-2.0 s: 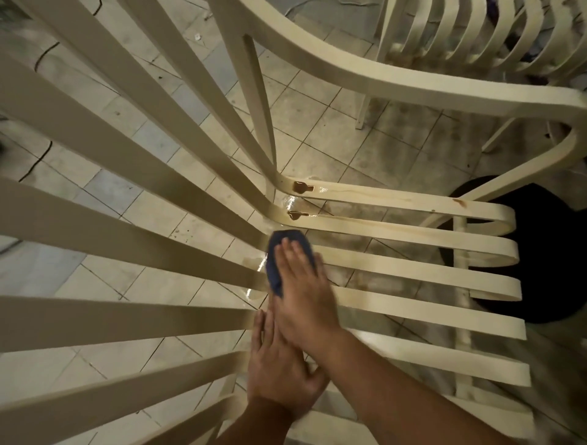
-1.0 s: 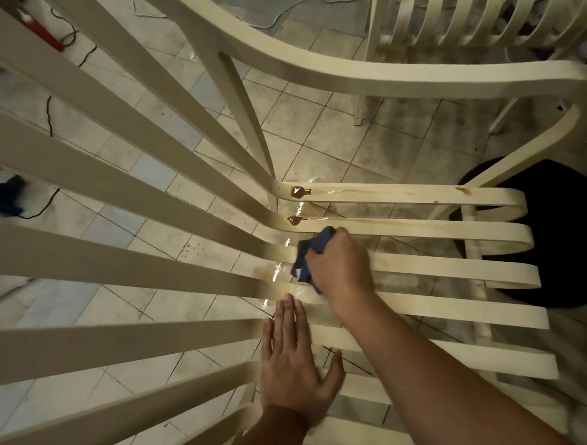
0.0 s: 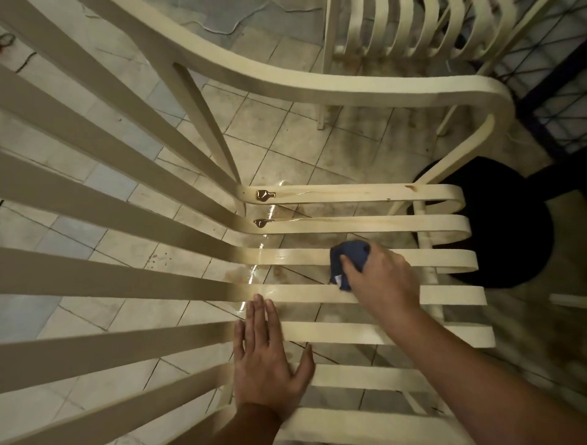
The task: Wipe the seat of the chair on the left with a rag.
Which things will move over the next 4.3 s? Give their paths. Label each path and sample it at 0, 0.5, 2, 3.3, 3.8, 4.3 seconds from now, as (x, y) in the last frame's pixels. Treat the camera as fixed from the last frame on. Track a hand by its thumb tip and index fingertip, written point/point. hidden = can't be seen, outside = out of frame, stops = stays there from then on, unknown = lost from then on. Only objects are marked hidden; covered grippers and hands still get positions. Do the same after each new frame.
blue rag: (349, 263) (482, 238) (380, 229) (284, 229) (285, 227) (269, 230)
left hand: (307, 347)/(267, 303) (307, 347)/(280, 300) stops
right hand: (345, 254)/(362, 255) (475, 234)/(501, 218) (357, 243)/(376, 205) (280, 247)/(278, 213) (276, 246)/(277, 216) (259, 249)/(256, 222)

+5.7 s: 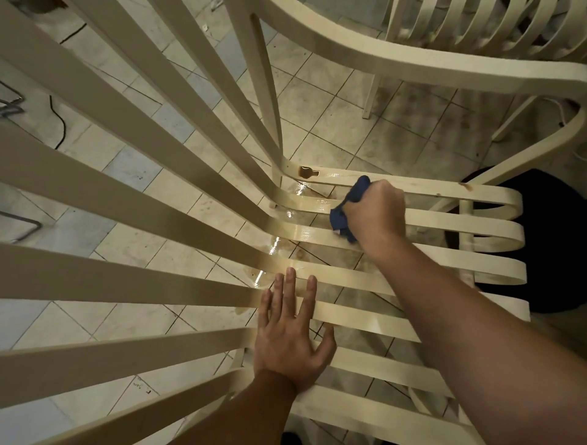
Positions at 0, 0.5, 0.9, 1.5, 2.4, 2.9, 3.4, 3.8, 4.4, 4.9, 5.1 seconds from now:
blue rag: (349, 209) (313, 225) (510, 195) (395, 187) (329, 230) (450, 188) (343, 179) (368, 182) (412, 180) (336, 173) (410, 183)
right hand: (348, 206)/(355, 202) (304, 217)/(316, 211) (509, 222)/(521, 191) (373, 198)/(393, 167) (339, 228)/(333, 215) (429, 199)/(444, 175) (317, 191)/(335, 159) (354, 194)/(376, 162) (378, 182)/(401, 156) (317, 188)/(330, 153) (389, 198)/(411, 164)

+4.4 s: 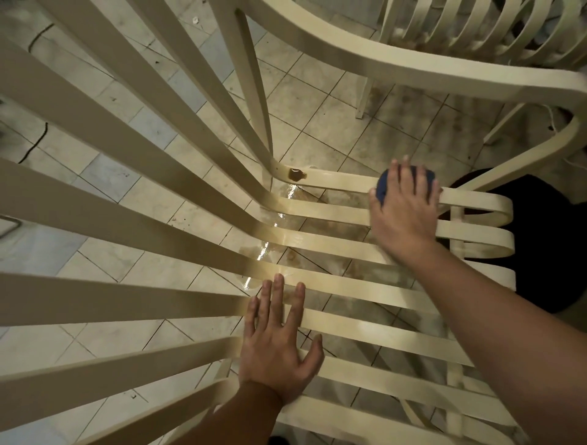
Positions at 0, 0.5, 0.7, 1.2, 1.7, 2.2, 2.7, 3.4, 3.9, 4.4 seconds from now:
blue rag: (404, 185) (326, 177) (401, 188) (368, 185) (389, 188) (386, 189) (443, 193) (310, 178) (417, 189) (288, 164)
right hand: (369, 187)/(393, 160) (306, 192)/(320, 155) (380, 203)/(403, 168) (335, 196)/(362, 165) (366, 200)/(393, 172) (371, 207)/(386, 174) (421, 202)/(442, 175) (290, 187)/(301, 159) (388, 187)/(415, 168) (301, 137)/(284, 154)

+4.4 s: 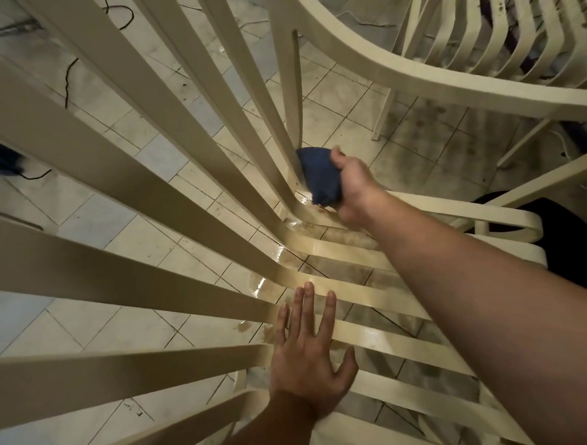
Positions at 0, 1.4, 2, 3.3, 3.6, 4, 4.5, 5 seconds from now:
blue rag: (320, 175) (484, 214) (344, 191) (470, 288) (519, 394) hidden hidden hidden
left hand: (349, 352)/(326, 294) (348, 354)/(327, 294) (347, 351)/(327, 293) (357, 350)/(329, 292) (431, 385)/(395, 361) unknown
right hand: (335, 150)/(315, 166) (473, 208)/(493, 199) (355, 189)/(362, 170) (469, 283)/(490, 271) (528, 371)/(530, 368) unknown

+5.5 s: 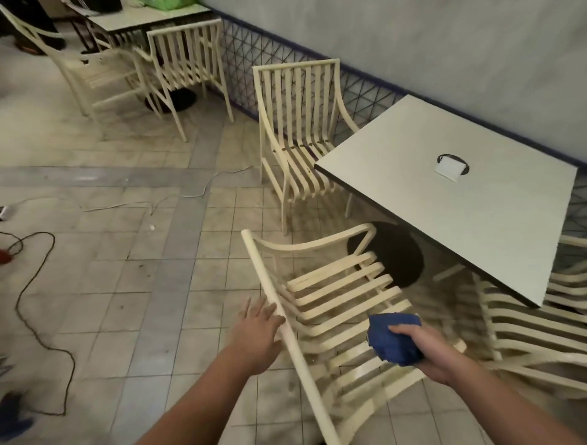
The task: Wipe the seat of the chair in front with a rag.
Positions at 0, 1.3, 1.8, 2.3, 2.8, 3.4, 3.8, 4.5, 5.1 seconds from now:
blue rag: (394, 338) (328, 311) (381, 285) (352, 278) (370, 270) (303, 277) (385, 277) (311, 309) (350, 296)
left hand: (287, 337)/(285, 317) (293, 252)/(292, 248) (322, 246)/(315, 247) (324, 245)/(316, 245) (325, 245)/(317, 245) (325, 244)/(317, 245) (323, 246)/(318, 243) (322, 245)/(316, 246) (299, 210)/(300, 212)
right hand: (393, 331)/(392, 325) (329, 313)/(334, 307) (374, 288)/(386, 283) (337, 286)/(354, 275) (367, 278)/(372, 266) (297, 281)/(304, 273) (373, 288)/(389, 277) (308, 313)/(308, 315) (346, 293)/(353, 289)

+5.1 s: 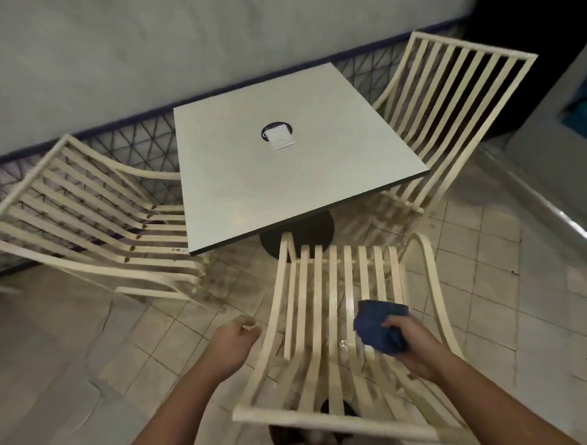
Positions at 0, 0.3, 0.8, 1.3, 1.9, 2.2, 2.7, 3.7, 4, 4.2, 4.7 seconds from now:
blue rag: (381, 326) (280, 317) outside outside outside outside outside outside outside outside outside
left hand: (257, 326)/(255, 323) (212, 320)/(219, 313) outside outside outside outside outside outside outside outside outside
right hand: (378, 330)/(371, 316) (292, 323)/(280, 300) outside outside outside outside outside outside outside outside outside

